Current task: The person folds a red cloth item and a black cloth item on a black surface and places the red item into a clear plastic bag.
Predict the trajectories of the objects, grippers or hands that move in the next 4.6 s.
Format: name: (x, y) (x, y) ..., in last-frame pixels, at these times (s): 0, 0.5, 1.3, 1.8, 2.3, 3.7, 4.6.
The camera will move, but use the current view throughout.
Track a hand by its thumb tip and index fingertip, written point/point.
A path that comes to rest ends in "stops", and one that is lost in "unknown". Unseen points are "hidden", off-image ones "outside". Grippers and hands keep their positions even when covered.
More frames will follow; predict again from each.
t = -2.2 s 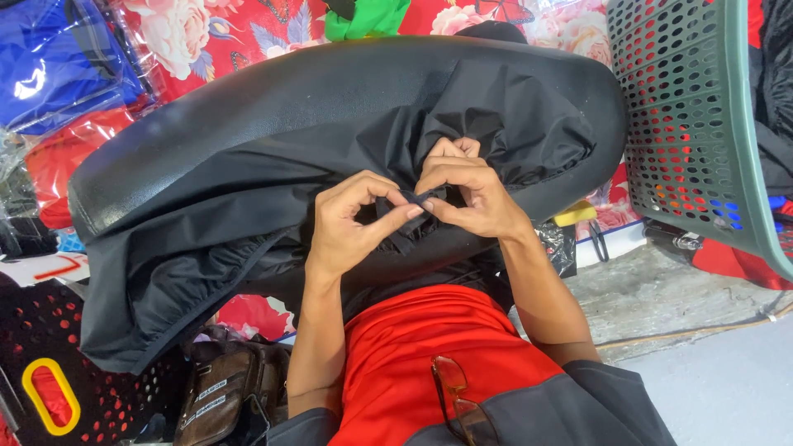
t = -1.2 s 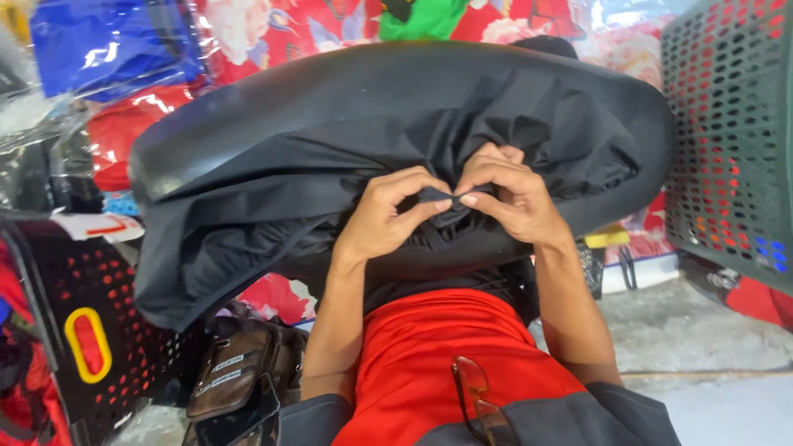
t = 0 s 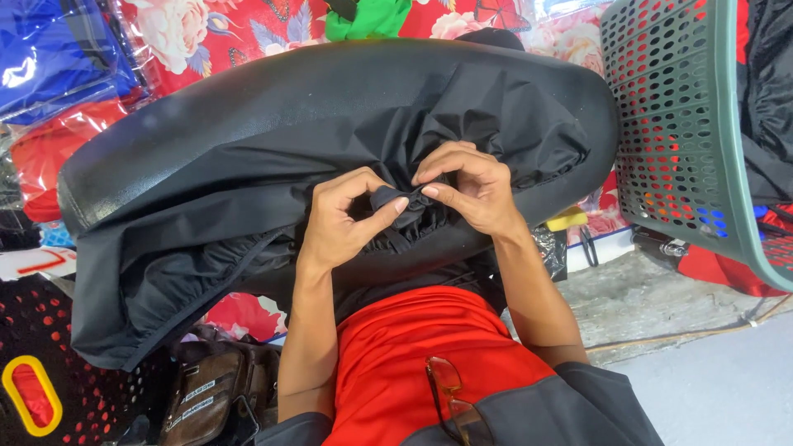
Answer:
black elastic-edged seat cover: (347, 192) (355, 196) (372, 181) (342, 186) (333, 191) stops
green lighter: hidden (526, 257) (526, 257) (531, 265) (550, 262) (434, 228) hidden
left hand: (403, 200)/(395, 206) (398, 212)/(389, 211) (394, 196)/(387, 201) (405, 202)/(394, 207) (399, 205)/(387, 211) (397, 202)/(382, 219) (394, 200)/(377, 219)
right hand: (420, 187)/(420, 177) (664, 183)/(678, 172) (540, 242)/(547, 250) (528, 249)/(541, 251) (551, 269)/(545, 248) (439, 193)/(414, 229) (426, 264)/(419, 291)

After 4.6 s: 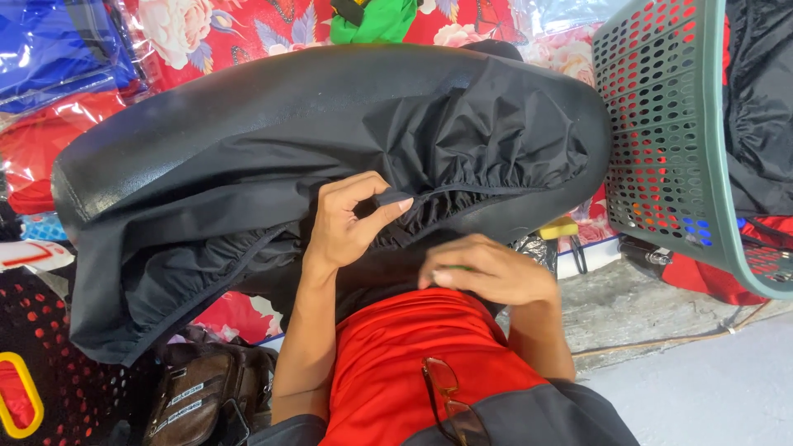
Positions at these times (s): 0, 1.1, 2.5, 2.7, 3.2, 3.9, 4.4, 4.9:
black elastic-edged seat cover: (347, 183) (359, 182) (365, 175) (367, 174) (367, 174) (370, 173) stops
left hand: (408, 196)/(389, 214) (407, 200)/(393, 221) (395, 211)/(417, 218) (395, 219)/(418, 224) (401, 229)/(417, 226) (402, 208)/(399, 218) (418, 229)/(391, 218) (413, 240)/(384, 221)
right hand: (438, 259)/(428, 287) (419, 211)/(417, 192) (457, 192)/(450, 220) (458, 200)/(443, 225) (454, 200)/(441, 225) (479, 200)/(455, 211) (458, 209)/(454, 217) (451, 216)/(446, 224)

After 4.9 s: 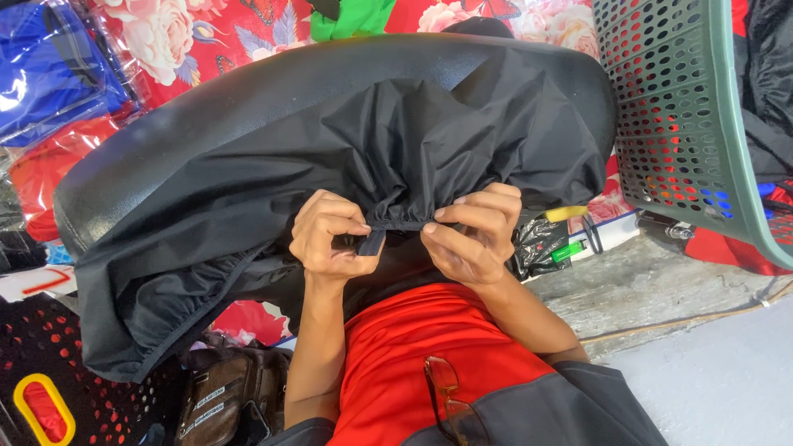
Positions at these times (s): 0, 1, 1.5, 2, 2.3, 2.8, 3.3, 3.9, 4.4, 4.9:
black elastic-edged seat cover: (344, 176) (343, 177) (339, 175) (344, 184) (346, 186) (346, 183) (336, 189) (339, 178) (358, 184) (351, 204)
left hand: (392, 240)/(365, 223) (358, 222)/(361, 237) (384, 211)/(381, 206) (357, 205)/(378, 200) (354, 204)/(374, 201) (372, 191)/(381, 204) (356, 185)/(360, 221) (404, 216)/(390, 187) (463, 195)/(472, 191) (392, 203)/(400, 191)
right hand: (423, 215)/(421, 223) (414, 207)/(420, 214) (448, 178)/(451, 192) (497, 181)/(500, 193) (504, 185)/(504, 195) (512, 182)/(499, 186) (533, 158)/(523, 192) (508, 178)/(500, 182) (486, 213)/(477, 212) (529, 246)/(536, 243)

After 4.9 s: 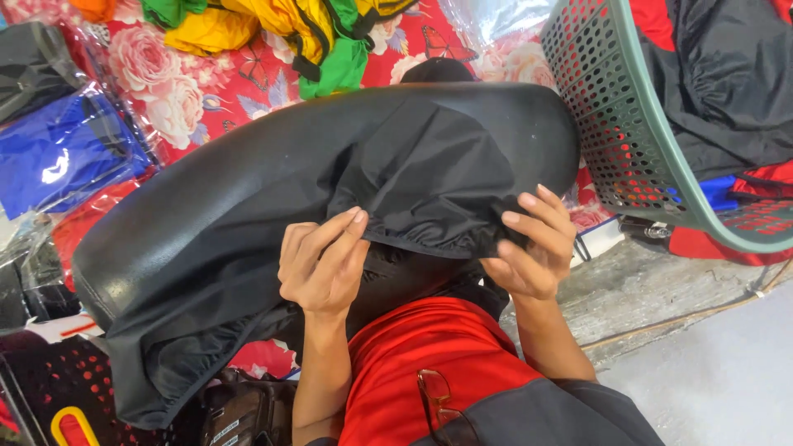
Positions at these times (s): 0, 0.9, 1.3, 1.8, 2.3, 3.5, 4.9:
black elastic-edged seat cover: (328, 229) (326, 240) (331, 225) (323, 235) (334, 220) (348, 234) (347, 242)
left hand: (360, 225)/(367, 214) (324, 211)/(331, 216) (347, 211)/(350, 216) (377, 219)/(377, 219) (375, 214)/(356, 219) (342, 206)/(351, 232) (380, 229)/(389, 221)
right hand: (485, 251)/(491, 248) (449, 260)/(453, 267) (504, 206)/(500, 217) (527, 183)/(517, 192) (522, 180)/(515, 191) (499, 186)/(490, 206) (437, 242)/(437, 225)

